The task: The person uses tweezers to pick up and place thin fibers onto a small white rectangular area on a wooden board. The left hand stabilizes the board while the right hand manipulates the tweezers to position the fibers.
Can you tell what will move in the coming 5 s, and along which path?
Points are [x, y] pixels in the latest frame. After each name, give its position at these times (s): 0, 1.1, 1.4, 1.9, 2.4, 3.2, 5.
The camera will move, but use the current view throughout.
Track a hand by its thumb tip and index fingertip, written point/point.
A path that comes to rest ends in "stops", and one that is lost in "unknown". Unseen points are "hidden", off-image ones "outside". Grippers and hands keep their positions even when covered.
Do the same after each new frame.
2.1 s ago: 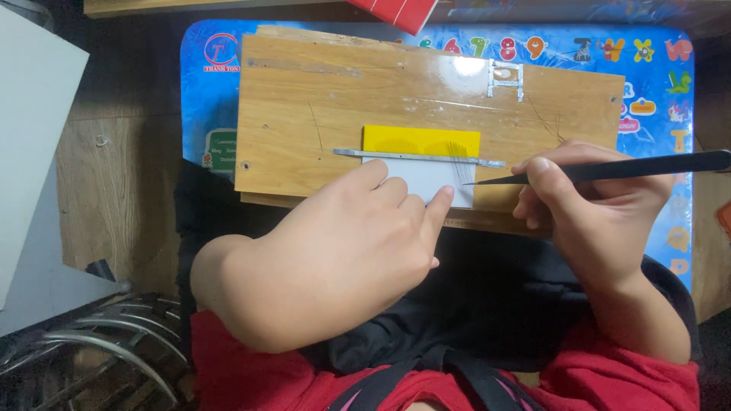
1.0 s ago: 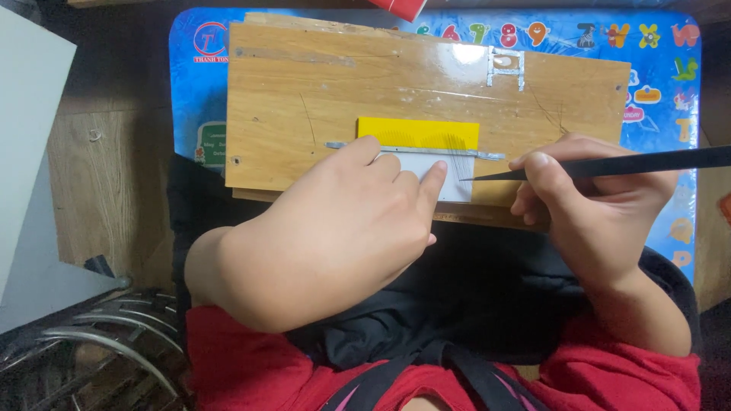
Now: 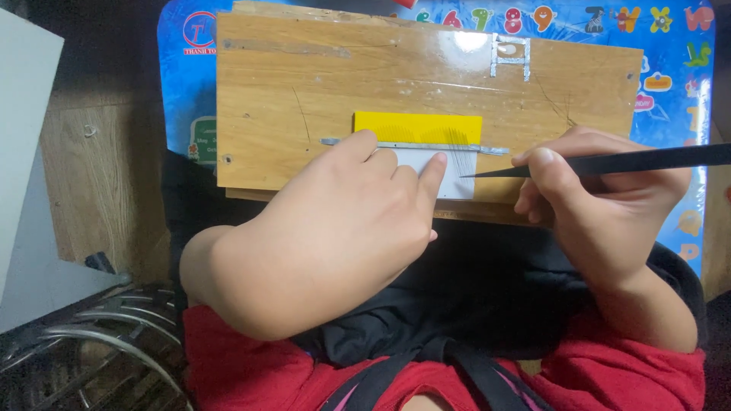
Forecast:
black tweezers: [605, 164] [613, 164] [689, 286] hidden hidden hidden hidden
left hand: [432, 235]/[440, 156] [410, 189]/[447, 141] [419, 182]/[450, 143] [461, 204]/[452, 143] [457, 201]/[459, 137] [444, 207]/[467, 138] [446, 204]/[483, 152]
right hand: [537, 144]/[525, 165] [545, 148]/[529, 166] [611, 273]/[569, 261] outside outside outside unknown

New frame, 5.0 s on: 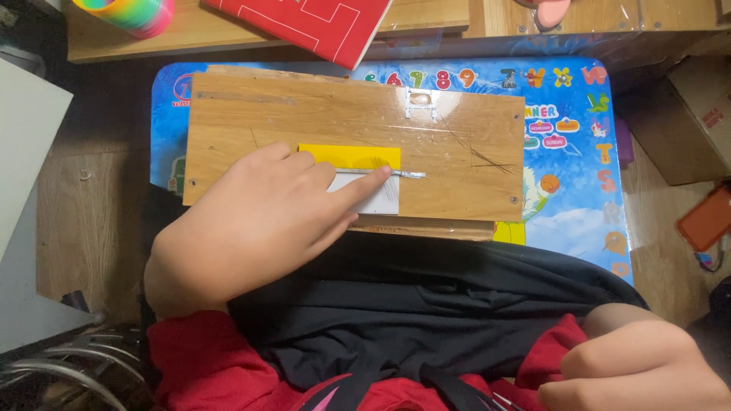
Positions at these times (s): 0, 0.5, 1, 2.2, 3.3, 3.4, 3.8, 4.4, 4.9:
black tweezers: hidden hidden hidden [628, 227] [611, 216] [610, 216] [605, 219] [598, 221] [607, 201]
left hand: [352, 213]/[379, 172] [350, 210]/[386, 172] [350, 214]/[392, 173] [351, 213]/[382, 172] [357, 224]/[392, 190] [356, 223]/[392, 192] [324, 223]/[391, 194] [327, 221]/[387, 192] [320, 197]/[323, 228]

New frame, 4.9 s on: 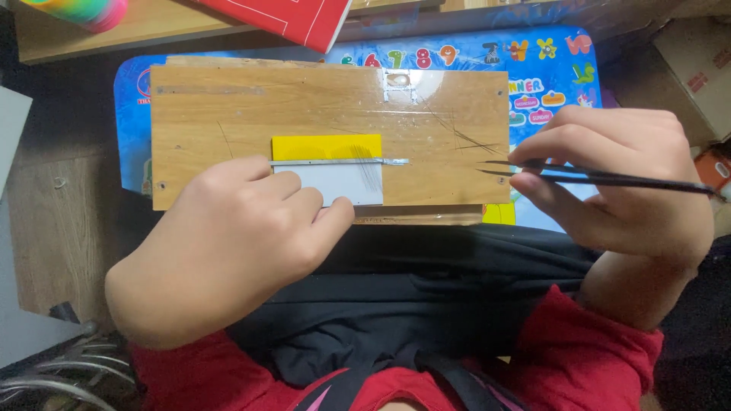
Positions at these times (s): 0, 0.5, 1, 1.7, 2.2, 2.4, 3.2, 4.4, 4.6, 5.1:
black tweezers: [596, 178] [584, 136] [569, 122] [550, 117] [565, 117] [568, 115] [716, 189] outside outside [711, 195]
left hand: [296, 194]/[301, 226] [311, 191]/[306, 231] [407, 243]/[308, 246] [406, 232]/[317, 235] [408, 228]/[326, 233] [406, 227]/[340, 220] [405, 241]/[438, 235] [342, 338]/[429, 382] [328, 349]/[420, 399] [355, 270]/[337, 227]
right hand: [513, 175]/[520, 162] [517, 149]/[524, 136] [500, 132]/[510, 126] [488, 123]/[497, 126] [496, 121]/[506, 119] [500, 116]/[507, 115] [668, 138]/[695, 104] outside outside [634, 135]/[672, 141]

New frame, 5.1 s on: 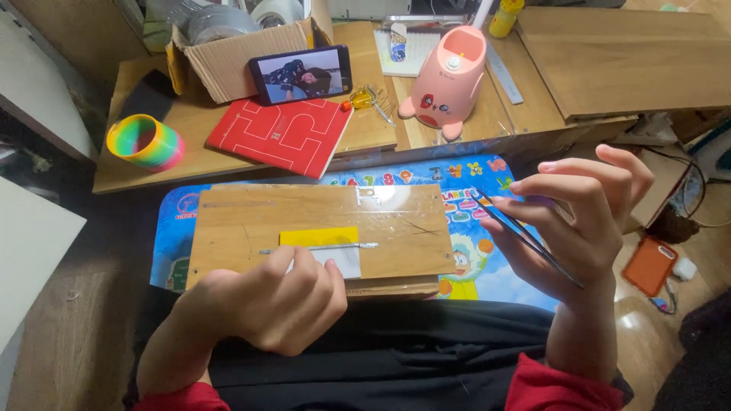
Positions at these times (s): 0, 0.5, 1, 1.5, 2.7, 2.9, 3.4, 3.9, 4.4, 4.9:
black tweezers: [525, 237] [488, 224] [447, 211] [472, 213] [458, 219] [457, 221] [461, 217] [461, 219] [453, 212] [452, 212]
left hand: [336, 293]/[325, 271] [350, 251]/[331, 253] [323, 232]/[295, 269] [309, 247]/[296, 274] [324, 249]/[315, 268] [324, 246]/[316, 266] [321, 243]/[313, 265] [326, 248]/[318, 264] [325, 253]/[321, 266] [326, 254]/[326, 263]
right hand: [480, 210]/[500, 212] [460, 186]/[468, 187] [424, 209]/[416, 201] [444, 204]/[435, 212] [429, 210]/[422, 213] [428, 210]/[422, 214] [434, 212]/[427, 213] [432, 213]/[426, 213] [425, 205]/[419, 209] [425, 205]/[419, 209]

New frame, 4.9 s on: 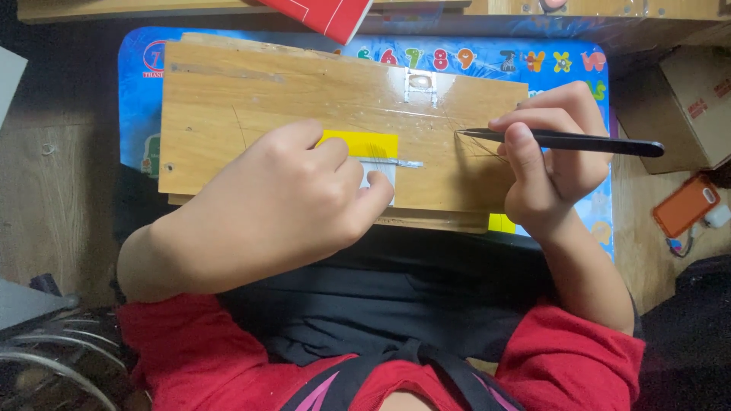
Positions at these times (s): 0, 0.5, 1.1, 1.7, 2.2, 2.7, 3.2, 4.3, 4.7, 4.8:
black tweezers: [560, 140] [563, 139] [565, 138] [509, 115] [498, 121] [515, 178] [475, 204] [456, 209] [451, 212] [451, 213]
left hand: [351, 174]/[350, 187] [348, 172]/[346, 191] [352, 175]/[344, 191] [346, 182]/[333, 202] [337, 182]/[332, 202] [335, 201]/[328, 202] [330, 199]/[332, 188] [324, 207]/[341, 176] [320, 210]/[346, 165] [321, 210]/[346, 165]
right hand: [520, 121]/[500, 123] [522, 120]/[501, 122] [512, 118]/[507, 105] [465, 97]/[466, 92] [464, 99]/[463, 97] [460, 140]/[466, 153] [414, 175]/[426, 174] [406, 177]/[412, 178] stops

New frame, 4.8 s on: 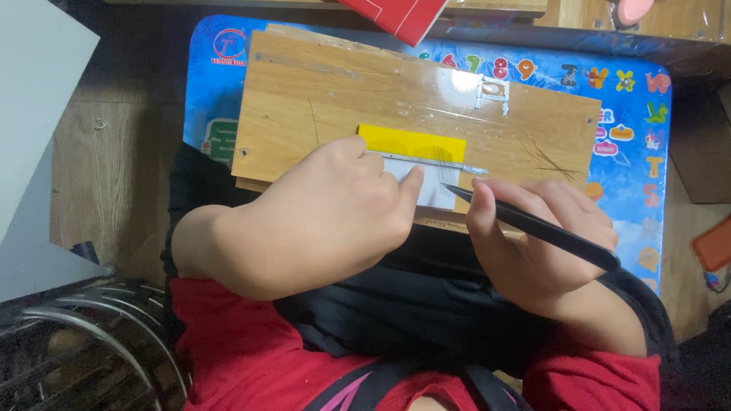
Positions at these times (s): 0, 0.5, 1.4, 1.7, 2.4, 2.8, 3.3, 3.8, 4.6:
black tweezers: [529, 224] [539, 227] [531, 233] [526, 232] [522, 232] [520, 234] [541, 243] [730, 248] outside
left hand: [390, 208]/[418, 166] [388, 207]/[421, 161] [391, 204]/[422, 158] [391, 205]/[423, 158] [393, 202]/[428, 156] [392, 200]/[428, 155] [398, 204]/[439, 157] [406, 197]/[429, 159] [406, 205]/[435, 156]
right hand: [479, 184]/[482, 185] [486, 189]/[488, 186] [482, 193]/[483, 189] [477, 193]/[479, 189] [474, 193]/[475, 190] [474, 195]/[473, 191] [490, 201]/[490, 199] [711, 207]/[674, 195] outside

